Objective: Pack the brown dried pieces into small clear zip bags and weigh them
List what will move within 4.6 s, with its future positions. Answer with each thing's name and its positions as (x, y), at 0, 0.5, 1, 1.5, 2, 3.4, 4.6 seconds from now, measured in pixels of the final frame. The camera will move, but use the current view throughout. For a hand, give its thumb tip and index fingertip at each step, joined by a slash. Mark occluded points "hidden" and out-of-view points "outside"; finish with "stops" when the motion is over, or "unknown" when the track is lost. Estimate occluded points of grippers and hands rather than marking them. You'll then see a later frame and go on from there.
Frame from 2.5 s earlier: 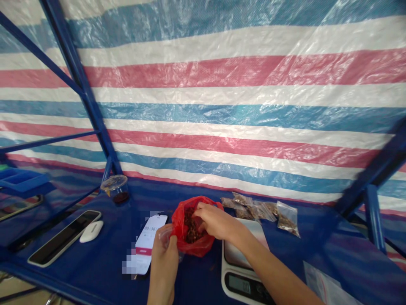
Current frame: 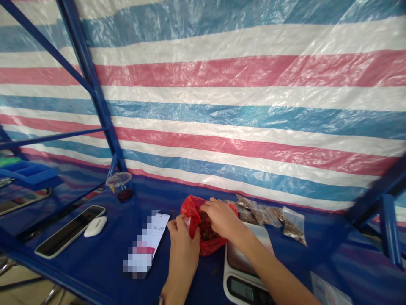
small clear zip bag: (181, 219) (178, 225) (198, 201) (207, 210) (199, 203) (183, 214) (196, 220)
small clear scoop cup: (204, 217) (205, 220) (221, 197) (216, 202) (211, 185) (204, 216) (203, 209)
red plastic bag of brown dried pieces: (204, 225) (204, 228) (210, 231) (210, 231) (210, 231) (207, 224) (209, 231)
left hand: (193, 225)/(187, 216) (190, 222)/(181, 215) (205, 198)/(201, 189) (215, 213)/(207, 194) (206, 206)/(199, 193) (191, 216)/(188, 207) (199, 219)/(197, 209)
right hand: (212, 219)/(201, 216) (214, 225)/(200, 221) (222, 202)/(215, 195) (221, 204)/(205, 203) (216, 191)/(204, 183) (211, 220)/(199, 214) (208, 214)/(199, 206)

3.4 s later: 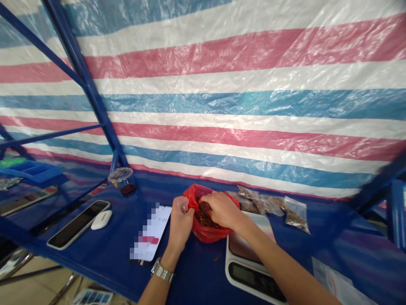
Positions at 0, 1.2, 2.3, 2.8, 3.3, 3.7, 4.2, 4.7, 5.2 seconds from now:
small clear zip bag: (184, 206) (198, 211) (185, 205) (191, 230) (181, 231) (181, 236) (181, 232) (179, 229) (209, 206)
small clear scoop cup: (205, 208) (203, 201) (220, 191) (209, 217) (211, 219) (208, 216) (204, 220) (205, 218) (228, 197)
left hand: (192, 208)/(189, 199) (201, 210)/(198, 201) (188, 204)/(186, 197) (201, 231)/(192, 221) (193, 227)/(181, 219) (194, 230)/(182, 223) (195, 233)/(184, 220) (194, 223)/(178, 211) (219, 203)/(215, 198)
right hand: (212, 210)/(200, 205) (209, 205)/(199, 198) (227, 193)/(211, 191) (219, 220)/(205, 219) (222, 225)/(211, 226) (215, 222)/(207, 220) (211, 223)/(203, 219) (215, 223)/(203, 218) (232, 203)/(222, 197)

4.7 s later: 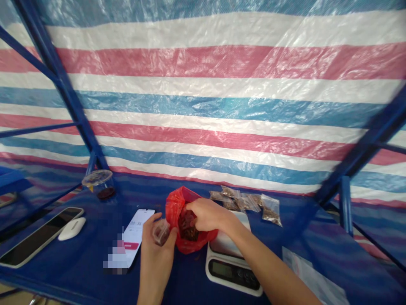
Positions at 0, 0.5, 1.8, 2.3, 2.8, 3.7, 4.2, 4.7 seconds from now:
small clear zip bag: (161, 232) (192, 207) (194, 192) (181, 185) (216, 206) (235, 225) stops
small clear scoop cup: (188, 219) (210, 197) (202, 176) (188, 226) hidden hidden hidden hidden
left hand: (176, 225)/(161, 214) (202, 204)/(198, 199) (200, 191)/(194, 181) (190, 184)/(182, 176) (215, 196)/(213, 181) (212, 203)/(213, 191) (216, 208)/(218, 203) (204, 201)/(208, 198)
right hand: (198, 224)/(187, 220) (214, 202)/(205, 197) (206, 182)/(195, 172) (193, 211)/(191, 206) (218, 206)/(220, 184) (241, 198)/(239, 197) (249, 187)/(247, 189) (245, 191)/(243, 192)

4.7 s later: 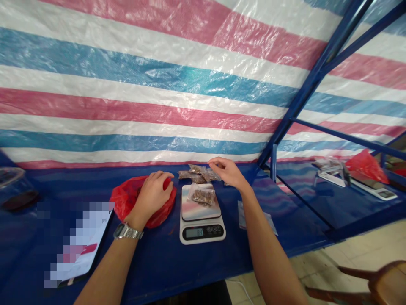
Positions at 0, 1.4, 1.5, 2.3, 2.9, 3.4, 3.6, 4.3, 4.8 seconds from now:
small clear zip bag: (202, 196) (155, 193) (155, 193) (172, 182) (184, 180) (194, 200) stops
left hand: (171, 182)/(174, 179) (111, 170)/(117, 168) (111, 170)/(118, 169) (136, 165)/(143, 165) (176, 176)/(184, 176) (184, 185)/(182, 192) (183, 183)/(183, 187) (178, 178)/(181, 183) (177, 178)/(179, 181)
right hand: (209, 165)/(207, 167) (157, 193)/(146, 183) (157, 194)/(146, 185) (171, 181)/(170, 167) (192, 175)/(192, 176) (198, 185)/(196, 182) (199, 186)/(196, 184) (207, 169)/(203, 169) (206, 167)/(203, 167)

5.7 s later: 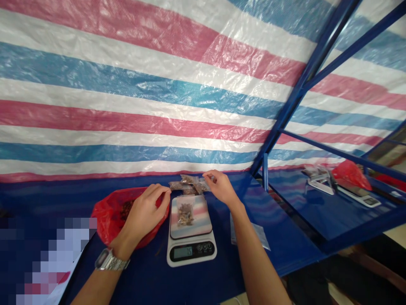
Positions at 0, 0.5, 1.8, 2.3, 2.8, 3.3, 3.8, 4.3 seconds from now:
small clear zip bag: (185, 213) (185, 213) (147, 181) (112, 182) (104, 185) (97, 187) (95, 188) hidden
left hand: (168, 194)/(171, 196) (171, 195)/(174, 198) (150, 181)/(151, 173) (114, 176)/(114, 171) unknown
right hand: (205, 177)/(202, 177) (194, 191)/(192, 197) (177, 191)/(170, 191) (143, 211)/(140, 206) (134, 212)/(117, 212) (137, 225)/(112, 229) (122, 248)/(112, 246) (145, 198)/(150, 191)

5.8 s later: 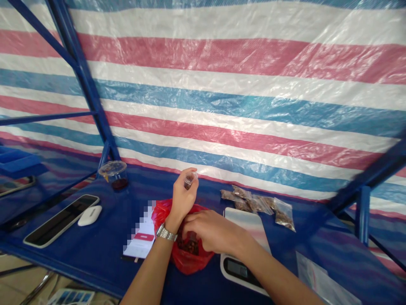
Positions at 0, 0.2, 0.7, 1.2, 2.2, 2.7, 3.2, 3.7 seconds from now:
small clear zip bag: (190, 180) (188, 179) (190, 181) (203, 188) (209, 193) (213, 196) (249, 229) (251, 229)
small clear scoop cup: hidden hidden (193, 230) (208, 184) hidden hidden hidden hidden
left hand: (199, 177)/(198, 172) (197, 178)/(197, 172) (197, 180)/(197, 172) (206, 192)/(210, 180) unknown
right hand: (201, 239)/(184, 243) (199, 246)/(180, 254) (197, 230)/(186, 226) (218, 185)/(200, 180) (202, 223)/(189, 221) (217, 201)/(214, 185) (248, 219)/(241, 211) (259, 192)/(255, 193)

